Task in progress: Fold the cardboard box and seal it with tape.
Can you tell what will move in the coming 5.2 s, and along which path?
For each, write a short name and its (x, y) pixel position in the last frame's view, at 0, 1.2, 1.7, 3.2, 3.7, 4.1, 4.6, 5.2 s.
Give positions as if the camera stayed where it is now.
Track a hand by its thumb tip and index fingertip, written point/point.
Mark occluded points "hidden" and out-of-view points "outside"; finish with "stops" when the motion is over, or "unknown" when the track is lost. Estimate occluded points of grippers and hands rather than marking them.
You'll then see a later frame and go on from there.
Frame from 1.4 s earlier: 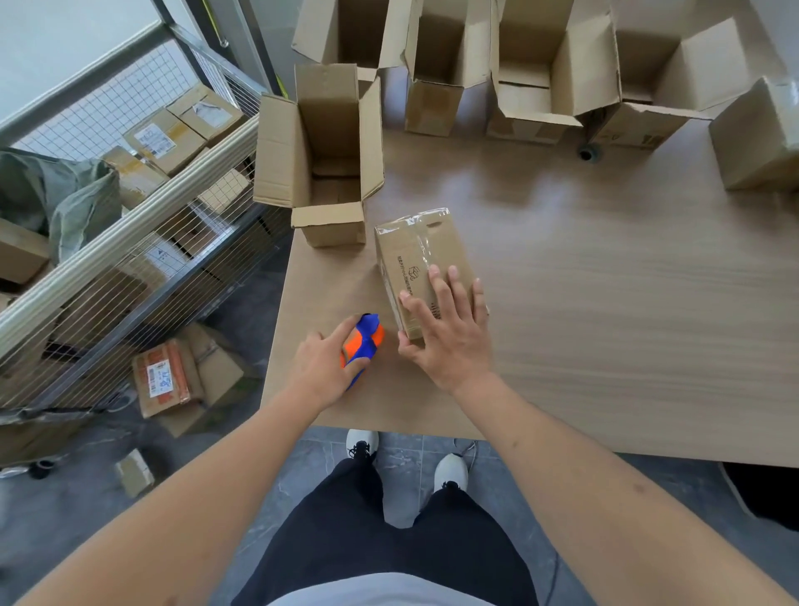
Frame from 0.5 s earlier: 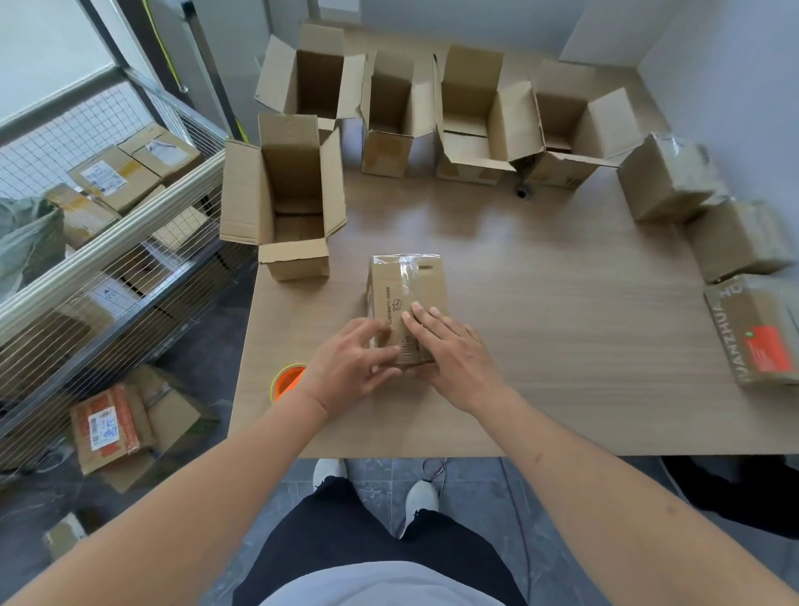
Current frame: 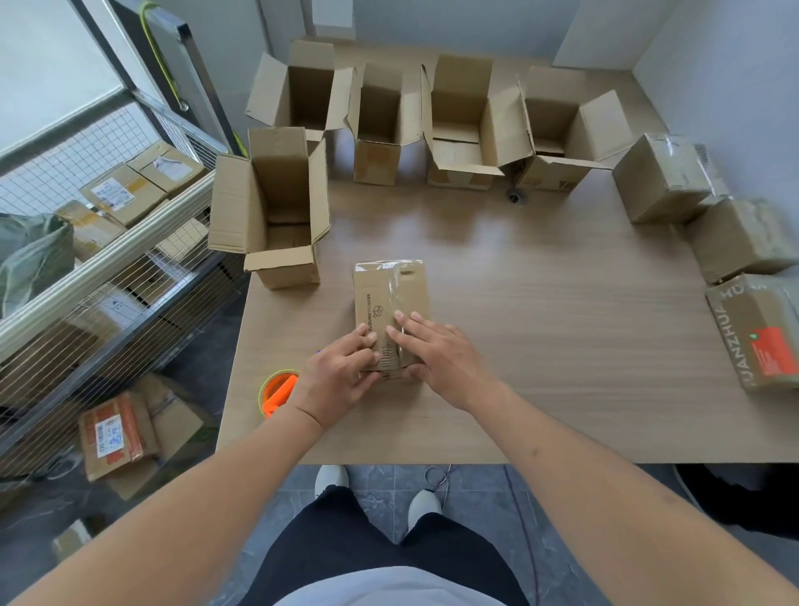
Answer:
taped cardboard box with printed logo: (392, 315) (401, 312) (420, 316) (429, 328) (427, 330) (429, 331) (427, 338) (422, 334)
left hand: (373, 374)/(373, 362) (407, 373)/(391, 355) (417, 379)/(424, 369) (420, 391)/(404, 338) (424, 385)/(411, 324) (422, 384)/(412, 324) (426, 400)/(416, 347) (401, 406)/(414, 349)
right hand: (406, 370)/(391, 325) (435, 364)/(447, 339) (458, 338)/(469, 335) (431, 400)/(425, 342) (439, 400)/(427, 340) (440, 394)/(426, 337) (477, 360)/(440, 326) (430, 395)/(439, 332)

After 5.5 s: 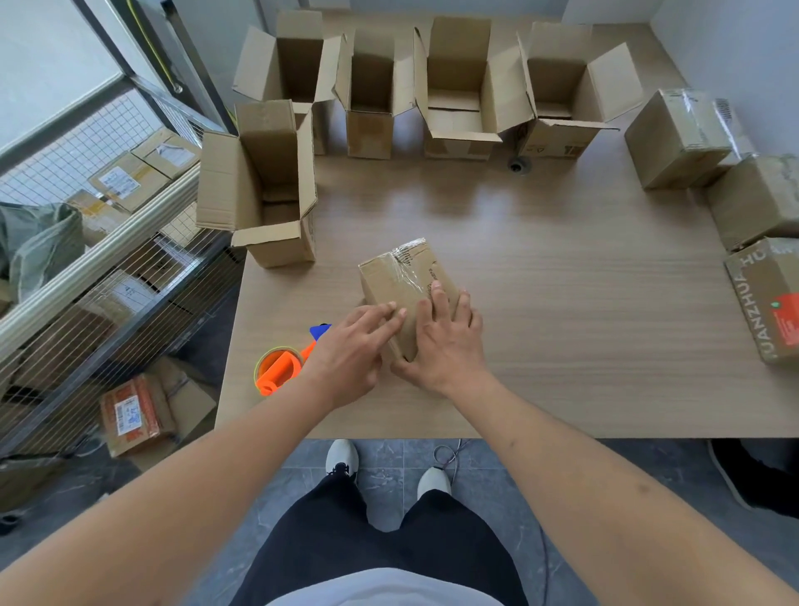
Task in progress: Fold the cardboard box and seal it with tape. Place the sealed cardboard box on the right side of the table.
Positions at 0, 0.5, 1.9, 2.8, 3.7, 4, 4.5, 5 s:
taped cardboard box with printed logo: (409, 297) (409, 287) (733, 238) (761, 231) (671, 222) (662, 223) (668, 216) (716, 200)
left hand: (368, 360)/(395, 313) (342, 315)/(349, 268) (778, 204)/(764, 127) outside/(788, 155) (749, 192)/(728, 174) (723, 196)/(712, 175) (723, 195)/(715, 172) (795, 153)/(780, 119)
right hand: (390, 363)/(426, 302) (359, 324)/(405, 261) outside outside (767, 199)/(785, 166) (735, 201)/(759, 172) (743, 192)/(764, 165) outside

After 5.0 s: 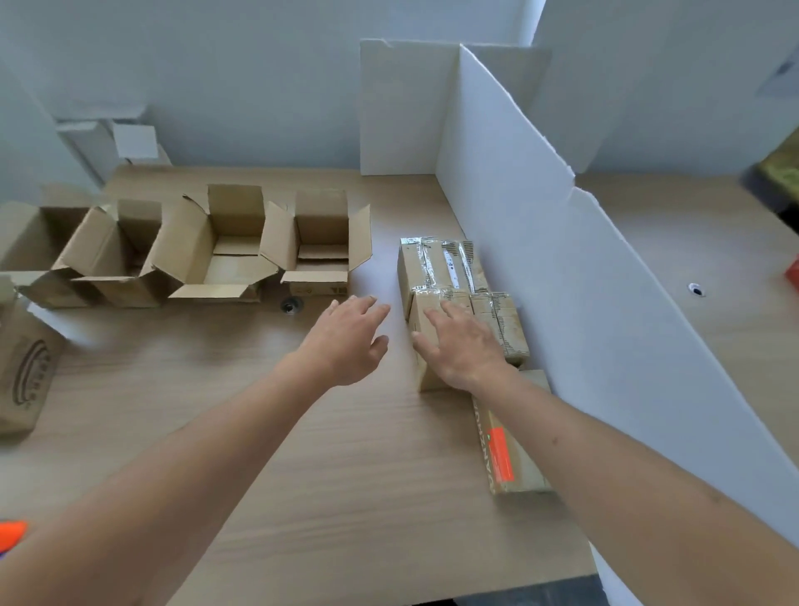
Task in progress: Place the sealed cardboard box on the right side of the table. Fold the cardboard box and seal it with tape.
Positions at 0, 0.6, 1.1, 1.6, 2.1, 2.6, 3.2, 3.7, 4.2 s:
narrow cardboard box with striped edges: (25, 365) (25, 365) (25, 365) (25, 365) (25, 365) (13, 363) (22, 389) (106, 429) (142, 470)
left hand: (384, 335)/(384, 303) (265, 378)/(248, 324) outside outside outside outside outside outside (6, 567)/(20, 517)
right hand: (415, 332)/(429, 309) (311, 359)/(318, 312) outside/(2, 417) outside outside outside outside (60, 477)/(84, 425) (108, 534)/(143, 476)

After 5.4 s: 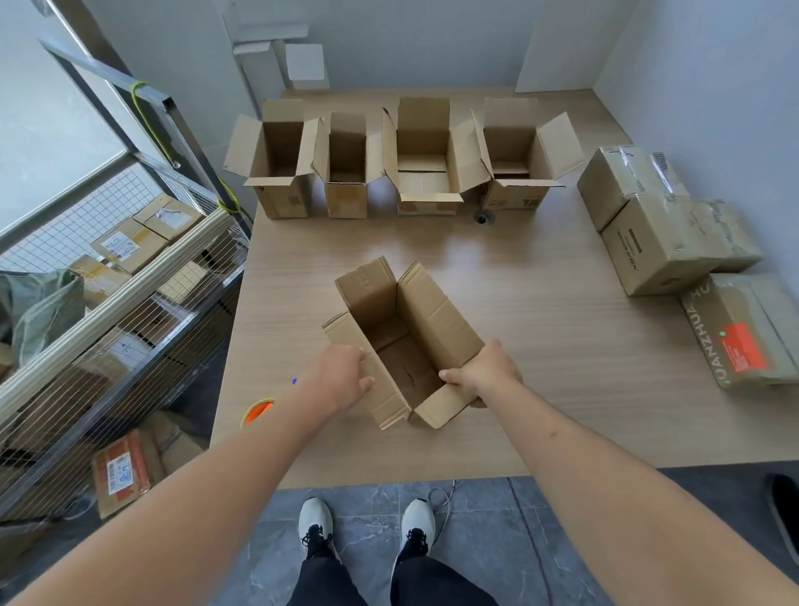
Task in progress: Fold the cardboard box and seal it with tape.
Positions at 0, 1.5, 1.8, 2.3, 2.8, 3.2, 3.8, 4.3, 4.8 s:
blue and orange tape dispenser: (263, 410) (263, 410) (263, 410) (263, 410) (263, 410) (263, 410) (288, 404) (324, 341) (374, 361)
narrow cardboard box with striped edges: (404, 345) (419, 380) (422, 401) (433, 405) (418, 405) (397, 387) (389, 370) (383, 367) (408, 374)
left hand: (371, 375)/(359, 355) (379, 381)/(355, 317) (379, 385)/(374, 360) (430, 477)/(406, 394) (390, 409)/(406, 364) (362, 375)/(368, 346) (297, 431)/(289, 381) (323, 367)/(325, 307) (338, 380)/(385, 315)
right hand: (441, 370)/(482, 359) (455, 358)/(475, 303) (461, 372)/(447, 343) (444, 357)/(440, 334) (405, 392)/(420, 346) (400, 365)/(417, 323) (388, 359)/(412, 319) (396, 351)/(409, 316) (433, 363)/(419, 335)

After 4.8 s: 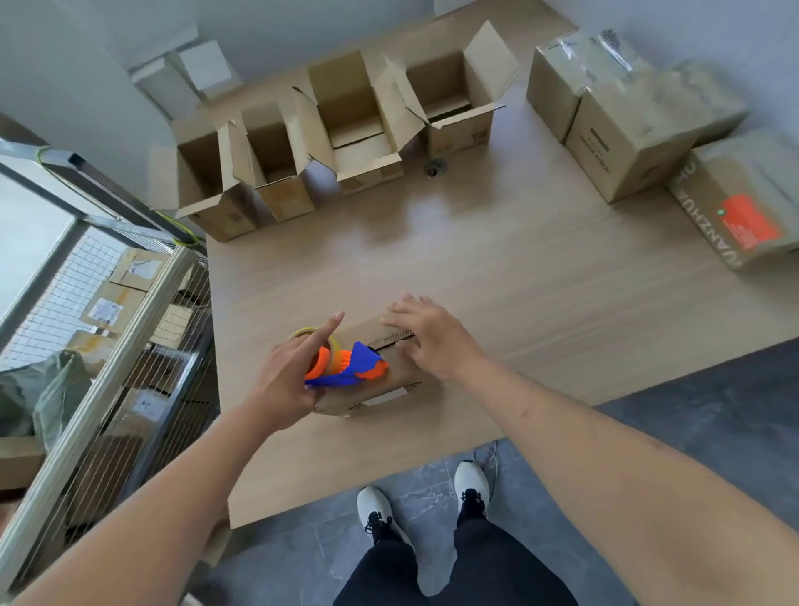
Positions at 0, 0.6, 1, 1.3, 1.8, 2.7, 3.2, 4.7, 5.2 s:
blue and orange tape dispenser: (338, 362) (341, 364) (333, 368) (334, 368) (336, 361) (309, 371) (206, 399) (189, 422) (172, 423)
narrow cardboard box with striped edges: (377, 365) (378, 366) (378, 366) (378, 366) (378, 366) (357, 366) (346, 362) (357, 341) (339, 338)
left hand: (314, 391)/(338, 312) (357, 382)/(351, 317) (349, 375)/(354, 329) (347, 372)/(355, 327) (349, 373)/(358, 327) (347, 364)/(361, 321) (259, 382)/(279, 356) (252, 402)/(261, 369) (236, 424)/(244, 371)
right hand: (407, 342)/(384, 318) (374, 341)/(375, 341) (391, 333)/(397, 335) (437, 326)/(445, 329) (424, 329)/(432, 331) (396, 312)/(393, 298) (393, 310)/(392, 294) (316, 390)/(332, 318) (344, 402)/(321, 327)

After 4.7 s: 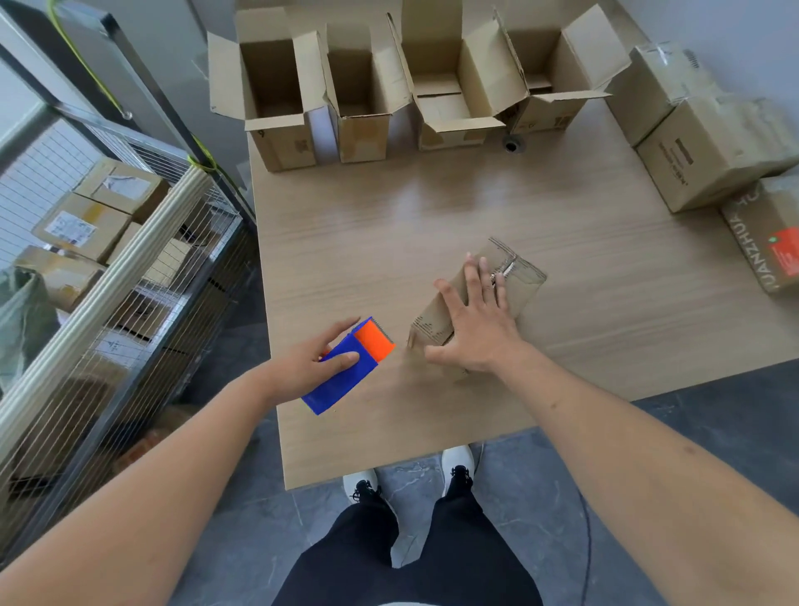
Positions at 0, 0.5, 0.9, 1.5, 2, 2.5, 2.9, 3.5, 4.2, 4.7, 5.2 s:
blue and orange tape dispenser: (347, 365) (361, 355) (386, 364) (419, 382) (381, 419) (382, 410) (384, 405) (372, 415) (343, 404) (323, 381) (292, 373)
narrow cardboard box with striped edges: (478, 304) (457, 299) (427, 315) (427, 315) (427, 315) (427, 315) (421, 311) (414, 307) (411, 304) (413, 299) (412, 296)
left hand: (358, 354)/(362, 320) (359, 375)/(374, 317) (380, 389)/(402, 328) (418, 398)/(433, 332) (385, 416)/(397, 365) (391, 404)/(396, 356) (391, 401)/(398, 354) (377, 404)/(380, 365) (348, 389)/(350, 357) (326, 390)/(334, 332) (295, 382)/(303, 326)
right hand: (422, 349)/(438, 277) (449, 365)/(444, 283) (442, 331)/(407, 321) (445, 337)/(444, 338) (504, 335)/(505, 337) (487, 332)/(477, 326) (439, 374)/(419, 319) (425, 373)/(404, 330) (433, 368)/(406, 320) (375, 345)/(372, 287) (354, 344)/(368, 293)

